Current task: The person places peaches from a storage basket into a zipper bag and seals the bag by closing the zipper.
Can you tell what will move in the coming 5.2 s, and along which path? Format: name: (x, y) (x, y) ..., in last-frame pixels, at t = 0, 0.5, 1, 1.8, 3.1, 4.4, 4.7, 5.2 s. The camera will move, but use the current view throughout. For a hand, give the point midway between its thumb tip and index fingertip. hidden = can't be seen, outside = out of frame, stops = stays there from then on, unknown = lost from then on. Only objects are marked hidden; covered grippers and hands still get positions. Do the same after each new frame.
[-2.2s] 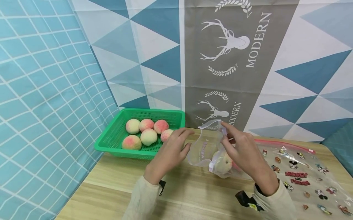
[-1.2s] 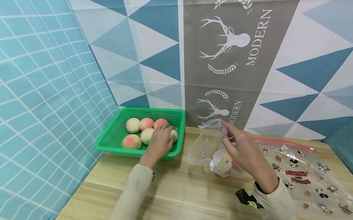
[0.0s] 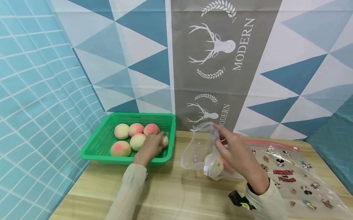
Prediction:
pink and cream peach: (163, 141) (163, 141) (163, 141) (162, 139) (150, 129) (152, 126) (153, 126) (158, 124)
left hand: (161, 141) (161, 140) (161, 141) (162, 137) (148, 127) (152, 126) (153, 125) (157, 126)

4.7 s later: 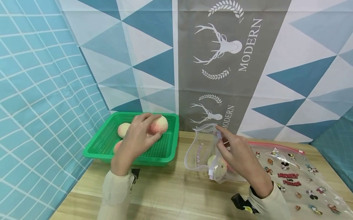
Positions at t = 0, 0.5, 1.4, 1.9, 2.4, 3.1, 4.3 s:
pink and cream peach: (159, 125) (166, 124) (190, 134) (198, 142) (200, 144) (200, 154) (206, 160)
left hand: (158, 125) (162, 125) (186, 137) (200, 147) (201, 148) (199, 158) (199, 161)

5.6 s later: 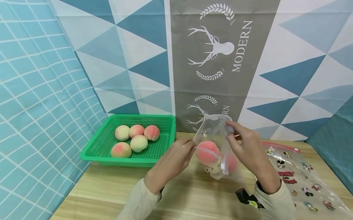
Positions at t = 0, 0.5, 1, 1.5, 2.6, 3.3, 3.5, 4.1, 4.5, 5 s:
clear zipper bag with purple zip: (215, 149) (209, 142) (208, 144) (214, 154) stops
left hand: (193, 150) (190, 137) (186, 139) (173, 134) (143, 131) (128, 138) (127, 140) (120, 148) (116, 147) (117, 147)

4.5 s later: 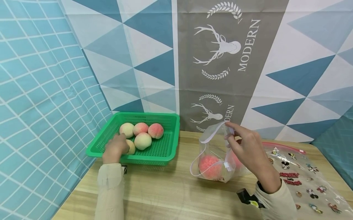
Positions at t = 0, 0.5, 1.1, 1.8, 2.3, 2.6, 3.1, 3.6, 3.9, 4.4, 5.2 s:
yellow and pink peach: (129, 147) (129, 146) (130, 143) (136, 133) (143, 128) (145, 125) (149, 123) (154, 123) (166, 126) (186, 132) (217, 153)
left hand: (121, 144) (122, 144) (124, 140) (132, 131) (139, 126) (142, 125) (144, 124) (149, 125) (160, 128) (180, 135) (214, 158)

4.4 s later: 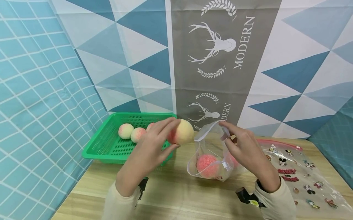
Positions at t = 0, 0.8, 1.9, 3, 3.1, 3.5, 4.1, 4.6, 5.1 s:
clear zipper bag with purple zip: (213, 153) (220, 156) (215, 155) (213, 159) (216, 159) (218, 159) (221, 157) (223, 159) (224, 164)
yellow and pink peach: (181, 132) (213, 153) (212, 146) (212, 146) (212, 146) (212, 146) hidden hidden hidden
left hand: (176, 135) (211, 157) (194, 150) (192, 148) (191, 148) (190, 146) (186, 141) (186, 135) (184, 135)
right hand: (221, 131) (219, 132) (219, 131) (216, 179) (218, 184) (232, 174) (249, 163) (268, 149) (268, 145)

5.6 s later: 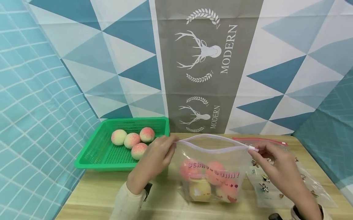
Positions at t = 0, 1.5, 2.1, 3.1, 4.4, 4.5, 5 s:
clear zipper bag with purple zip: (211, 170) (217, 186) (219, 190) (217, 194) stops
left hand: (175, 144) (216, 169) (228, 177) (228, 178) (222, 173) (221, 173) (219, 172)
right hand: (250, 153) (238, 174) (232, 184) (232, 184) (240, 183) (240, 184) (242, 184)

